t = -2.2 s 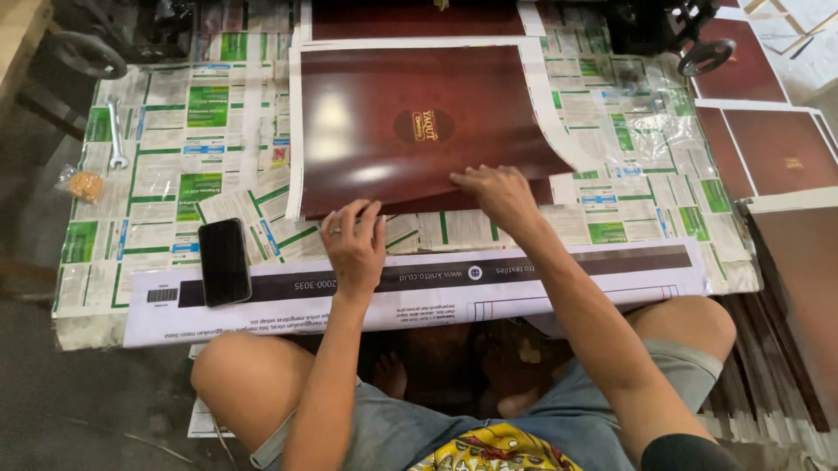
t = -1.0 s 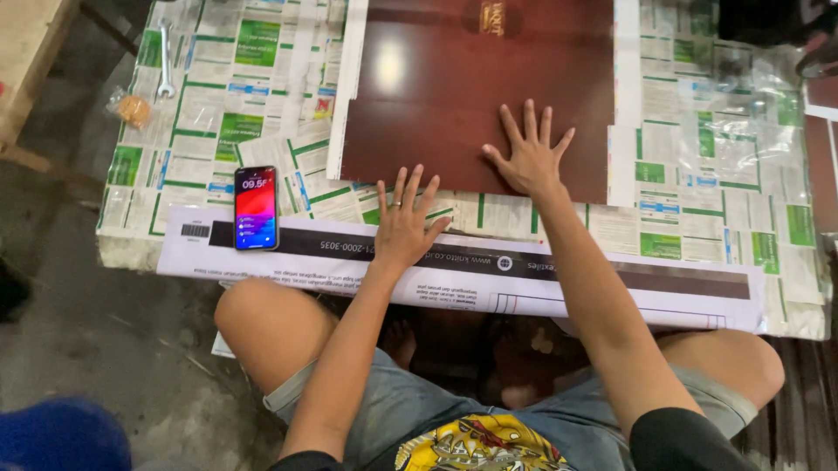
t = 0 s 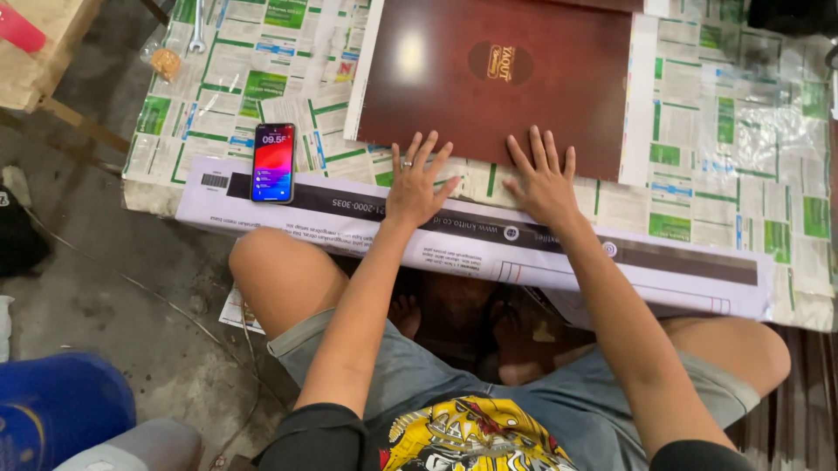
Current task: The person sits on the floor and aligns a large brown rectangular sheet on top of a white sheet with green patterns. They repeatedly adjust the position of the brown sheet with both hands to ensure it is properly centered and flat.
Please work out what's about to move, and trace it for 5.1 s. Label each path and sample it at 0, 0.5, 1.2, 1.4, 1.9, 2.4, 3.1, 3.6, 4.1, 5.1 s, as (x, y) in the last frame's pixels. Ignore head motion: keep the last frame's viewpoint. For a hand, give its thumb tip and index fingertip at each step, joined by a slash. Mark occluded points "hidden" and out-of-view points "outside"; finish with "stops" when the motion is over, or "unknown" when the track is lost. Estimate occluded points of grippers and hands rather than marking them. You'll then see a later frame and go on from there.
glossy brown printed sheet: (500, 65) (521, 73) (513, 33) (519, 12) outside outside outside hidden hidden hidden
glossy brown printed sheet: hidden hidden (487, 145) (487, 145) (487, 145) (487, 145) (527, 57) (516, 41) outside outside
left hand: (459, 178)/(449, 144) (453, 180)/(456, 171) (454, 182)/(452, 155) (453, 179)/(452, 155) (453, 175)/(454, 155) (449, 168)/(451, 158) (465, 187)/(463, 156) (467, 193)/(462, 155) (471, 203)/(465, 157) (467, 205)/(463, 158)
right hand: (502, 182)/(511, 137) (557, 139)/(529, 128) (494, 166)/(515, 124) (500, 145)/(523, 103) (511, 108)/(534, 67) (504, 115)/(525, 75) (555, 126)/(540, 104) (493, 174)/(515, 136) (506, 117)/(532, 78) (490, 164)/(520, 117)

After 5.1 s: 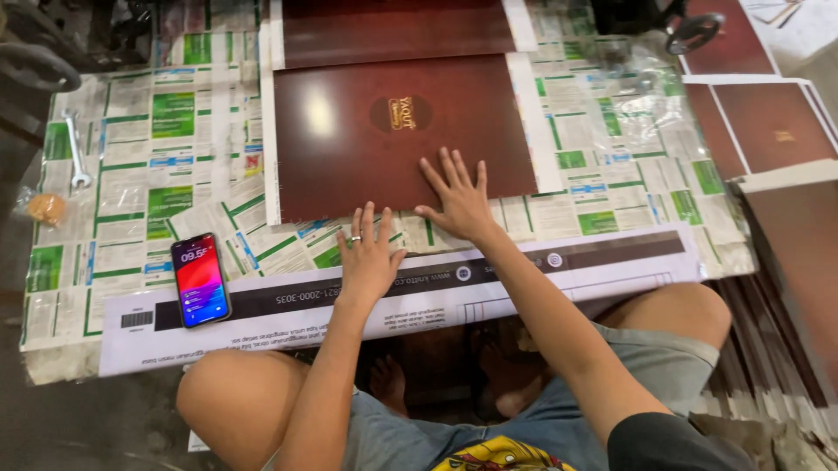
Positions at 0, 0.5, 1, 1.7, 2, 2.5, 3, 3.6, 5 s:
glossy brown printed sheet: (402, 120) (406, 113) (401, 104) (396, 53) (396, 42) (391, 22) (387, 2) (387, 2) hidden
glossy brown printed sheet: hidden hidden hidden (405, 168) (405, 168) (405, 168) (405, 168) (398, 99) (397, 30)
left hand: (405, 252)/(387, 210) (418, 250)/(406, 212) (407, 247)/(381, 208) (407, 247)/(381, 210) (408, 246)/(381, 210) (407, 243)/(380, 209) (406, 239)/(388, 207) stops
right hand: (414, 207)/(427, 158) (446, 164)/(437, 164) (426, 220)/(431, 178) (416, 169)/(429, 124) (416, 159)/(430, 113) (411, 139)/(426, 93) (430, 202)/(420, 167) (415, 214)/(420, 175) (398, 153)/(415, 105)

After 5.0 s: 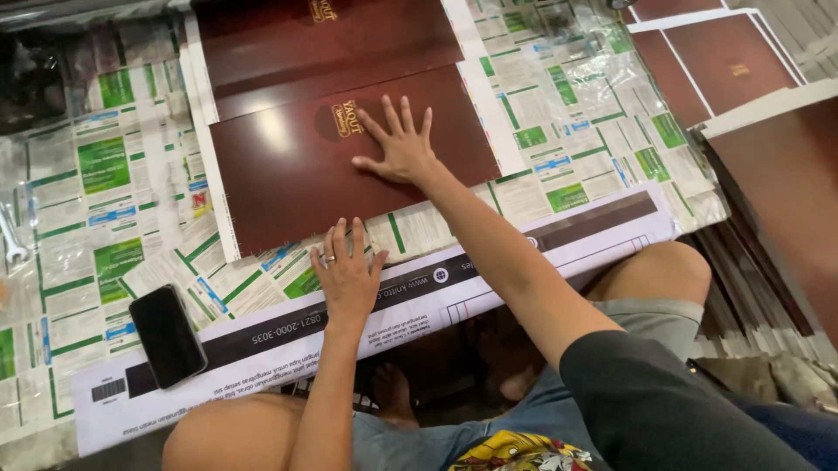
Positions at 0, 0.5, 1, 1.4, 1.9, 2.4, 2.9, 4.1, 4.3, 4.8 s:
glossy brown printed sheet: (351, 144) (347, 118) (343, 108) (333, 91) (331, 61) (318, 37) (321, 31) hidden hidden hidden
glossy brown printed sheet: hidden hidden hidden (360, 196) (360, 196) (360, 196) (360, 196) (340, 91) (336, 75) (325, 46)
right hand: (355, 162)/(363, 108) (397, 201)/(378, 163) (394, 212)/(393, 174) (383, 211)/(386, 165) (376, 179)/(382, 132) (364, 148)/(370, 100) (390, 216)/(384, 164) (385, 214)/(389, 167) (380, 194)/(385, 149) (369, 163)/(376, 117)

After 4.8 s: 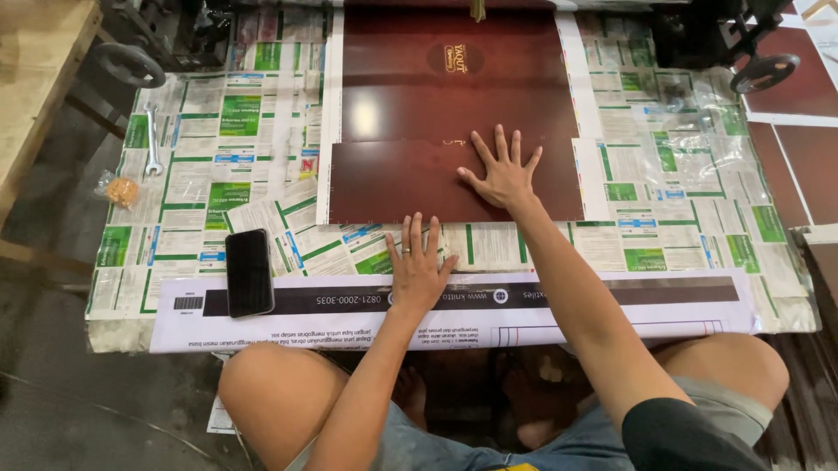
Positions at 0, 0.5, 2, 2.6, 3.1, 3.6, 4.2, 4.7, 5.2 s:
glossy brown printed sheet: (454, 60) (451, 40) hidden hidden hidden hidden hidden hidden hidden
glossy brown printed sheet: (453, 178) (453, 178) (456, 93) (452, 58) (452, 37) (452, 37) hidden hidden hidden
glossy brown printed sheet: hidden hidden (451, 185) (451, 185) (451, 185) (453, 130) (451, 119) (455, 80) (451, 51)
right hand: (458, 173)/(476, 134) (454, 190)/(472, 142) (462, 203)/(476, 163) (459, 168)/(474, 126) (459, 196)/(473, 149) (479, 201)/(475, 174) (464, 235)/(473, 196) (461, 195)/(476, 153) (455, 160)/(471, 119)

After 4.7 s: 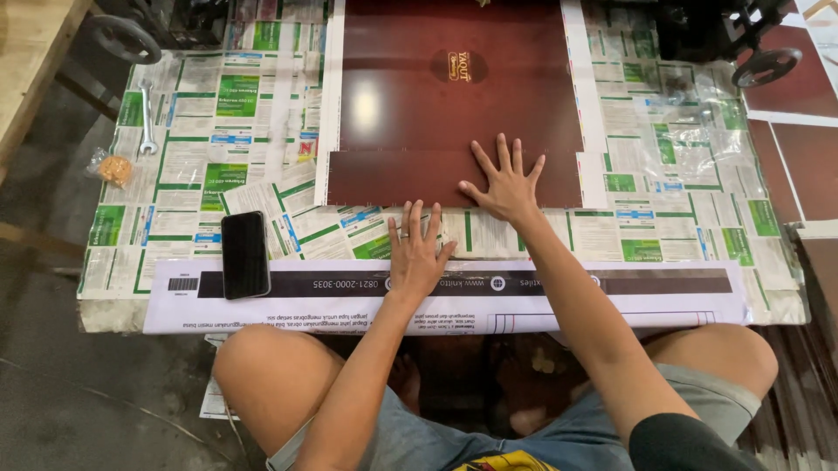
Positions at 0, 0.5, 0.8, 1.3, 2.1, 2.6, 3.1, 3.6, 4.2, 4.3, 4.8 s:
glossy brown printed sheet: (458, 67) (454, 37) (453, 29) (460, 19) hidden hidden hidden hidden hidden hidden hidden
glossy brown printed sheet: (453, 179) (453, 179) (453, 179) (453, 179) (484, 109) (490, 102) (454, 66) (450, 37) (449, 19) stops
glossy brown printed sheet: hidden hidden hidden hidden hidden hidden (446, 170) (446, 170) (446, 170) (446, 170) (454, 96)
right hand: (460, 185)/(476, 143) (455, 150)/(471, 108) (454, 165)/(472, 120) (473, 213)/(475, 160) (465, 207)/(479, 172) (460, 214)/(480, 172) (453, 179)/(473, 140) (451, 152)/(474, 113) (462, 209)/(471, 165) (471, 211)/(469, 171) (494, 168)/(491, 149)

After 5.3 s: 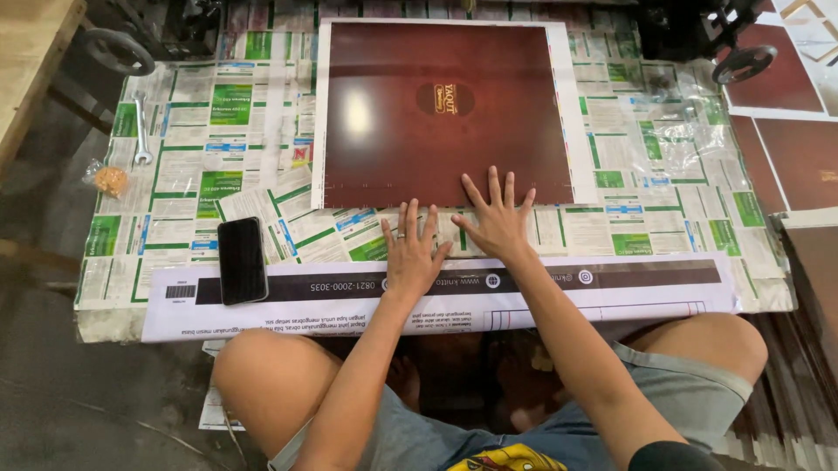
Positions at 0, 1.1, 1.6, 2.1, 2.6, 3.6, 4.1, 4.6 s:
glossy brown printed sheet: (445, 99) (440, 43) (458, 23) (458, 23) hidden hidden hidden hidden
glossy brown printed sheet: (443, 196) (443, 196) (443, 196) (464, 100) (456, 102) (452, 48) (448, 33) (453, 18)
glossy brown printed sheet: hidden hidden hidden (448, 171) (448, 171) (448, 171) (448, 171) (454, 113)
right hand: (452, 217)/(465, 176) (450, 151)/(465, 110) (461, 212)/(467, 165) (490, 158)/(490, 140) (461, 218)/(478, 178) (450, 157)/(472, 116) (448, 169)/(469, 124) (475, 204)/(467, 170)

